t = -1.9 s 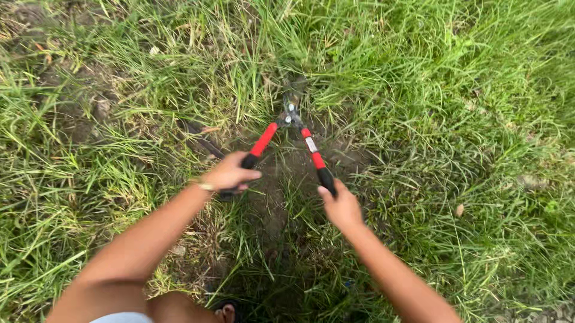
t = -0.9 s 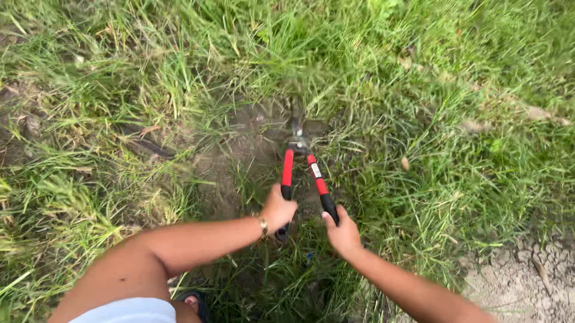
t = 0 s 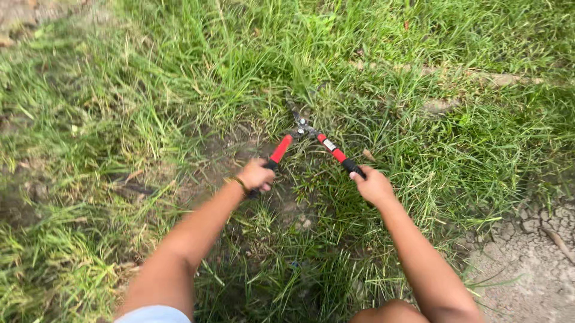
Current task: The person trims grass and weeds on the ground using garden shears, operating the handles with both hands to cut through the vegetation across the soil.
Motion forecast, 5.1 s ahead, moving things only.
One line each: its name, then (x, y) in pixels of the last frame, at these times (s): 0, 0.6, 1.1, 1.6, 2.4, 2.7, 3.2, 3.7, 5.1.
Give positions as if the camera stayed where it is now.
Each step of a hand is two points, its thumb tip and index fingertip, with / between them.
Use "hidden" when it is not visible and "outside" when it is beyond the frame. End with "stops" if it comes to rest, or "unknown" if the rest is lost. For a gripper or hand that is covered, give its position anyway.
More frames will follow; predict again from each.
red-handled garden shears: (302, 127) (328, 154) (331, 130) (325, 198) (304, 191) (289, 195) (308, 219) (276, 207) (331, 100)
left hand: (273, 175)/(272, 172) (291, 216)/(291, 207) (322, 186)/(320, 183) (335, 290)/(323, 275) (311, 259)/(303, 255) (320, 267)/(310, 263) (327, 321)/(319, 293) (310, 273)/(299, 268) (267, 149)/(260, 152)
right hand: (352, 174)/(359, 167) (397, 207)/(399, 195) (356, 192)/(363, 187) (424, 235)/(417, 217) (357, 256)/(358, 245) (350, 257)/(351, 245) (414, 243)/(399, 225) (342, 263)/(336, 250) (389, 167)/(390, 163)

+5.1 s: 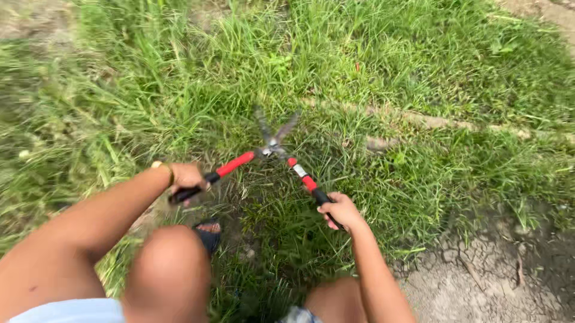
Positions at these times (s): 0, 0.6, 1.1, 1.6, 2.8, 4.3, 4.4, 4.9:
red-handled garden shears: (271, 147) (253, 120) (252, 126) (305, 158) (289, 101) (225, 81) (230, 79) (232, 63)
left hand: (210, 190)/(206, 192) (203, 146)/(199, 149) (221, 171)/(218, 170) (241, 164)/(238, 164) (255, 124)/(250, 129) (207, 115)/(203, 119) (203, 114)/(201, 118) (221, 89)/(221, 94)
right hand: (321, 210)/(323, 206) (296, 168)/(297, 166) (252, 190)/(261, 190) (317, 240)/(327, 234) (328, 152)/(342, 154) (257, 133)/(270, 132) (274, 133)/(285, 134) (248, 109)/(260, 113)

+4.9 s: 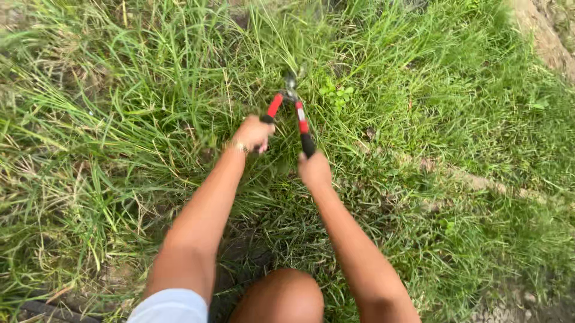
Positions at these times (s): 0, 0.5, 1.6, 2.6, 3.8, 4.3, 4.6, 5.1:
red-handled garden shears: (290, 91) (333, 200) (209, 189) (187, 159) (154, 189) (161, 199) (150, 206) (150, 176)
left hand: (274, 128)/(270, 134) (273, 262)/(270, 253) (214, 278)/(209, 279) (177, 229)/(176, 230) (173, 268)/(172, 271) (191, 284)/(183, 288) (126, 313)/(121, 311) (175, 257)/(166, 259)
right hand: (301, 156)/(312, 160) (343, 294)/(349, 289) (256, 256)/(265, 246) (233, 210)/(242, 207) (218, 235)/(225, 228) (232, 256)/(239, 249) (240, 231)/(241, 224) (218, 227)/(225, 222)

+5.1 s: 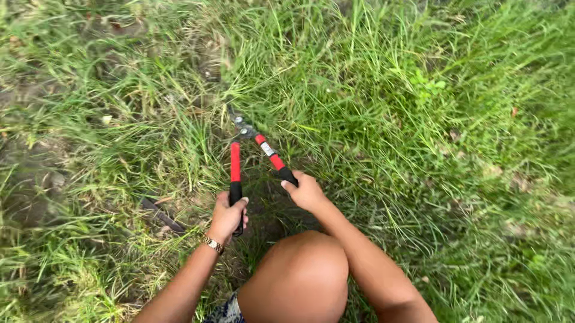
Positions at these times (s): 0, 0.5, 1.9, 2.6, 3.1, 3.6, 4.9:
red-handled garden shears: (243, 127) (383, 110) (379, 178) (449, 158) (479, 158) (456, 131) (454, 61)
left hand: (246, 198)/(239, 198) (322, 180)/(314, 163) (284, 173)/(296, 152) (327, 166)/(335, 153) (374, 170)/(366, 168) (404, 149)/(396, 149) (413, 88)/(409, 91)
right hand: (284, 184)/(290, 183) (352, 200)/(364, 196) (353, 289)/(364, 262) (471, 285)/(481, 260) (567, 300)/(560, 272) (508, 227)/(512, 213) (457, 117)/(461, 120)

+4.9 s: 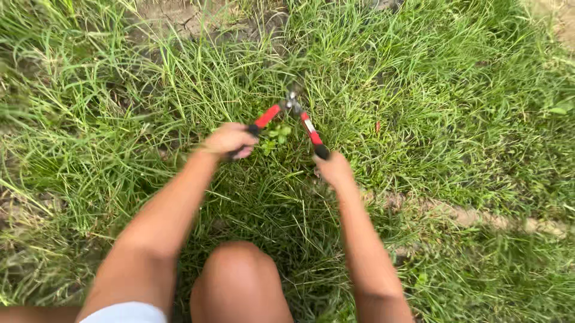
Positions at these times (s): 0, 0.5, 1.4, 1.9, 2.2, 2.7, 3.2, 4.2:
red-handled garden shears: (291, 101) (284, 176) (315, 147) (315, 103) (321, 91) (319, 89) (346, 120) (372, 160)
left hand: (254, 143)/(252, 145) (191, 190)/(189, 197) (279, 214)/(274, 202) (260, 132)/(258, 131) (274, 116)/(267, 121) (294, 140)/(285, 137) (282, 145)/(279, 143) (303, 160)/(301, 158)
right hand: (313, 158)/(322, 156) (333, 274)/(343, 258) (332, 226)/(344, 215) (347, 160)/(353, 155) (351, 144)/(358, 142) (323, 147)/(332, 145) (365, 186)/(373, 181) (385, 237)/(391, 231)

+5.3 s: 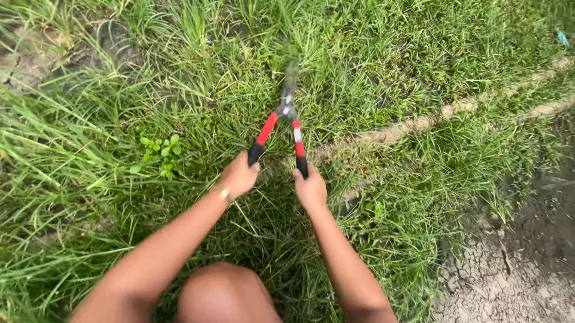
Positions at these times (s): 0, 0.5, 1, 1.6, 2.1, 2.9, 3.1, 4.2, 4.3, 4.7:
red-handled garden shears: (287, 107) (288, 177) (315, 151) (318, 128) (302, 133) (88, 225) (63, 204) outside outside (18, 299)
left hand: (257, 166)/(248, 161) (203, 212)/(207, 199) (276, 212)/(271, 202) (261, 155)/(260, 152) (266, 193)/(259, 186) outside (35, 290)/(30, 301) outside outside outside
right hand: (297, 172)/(304, 168) (327, 265)/(337, 250) (314, 219)/(326, 212) (357, 190)/(363, 183) (320, 202)/(330, 194) (215, 215)/(214, 197) (184, 186)/(187, 169) (199, 217)/(180, 197) (212, 217)/(192, 200) (167, 256)/(160, 237)

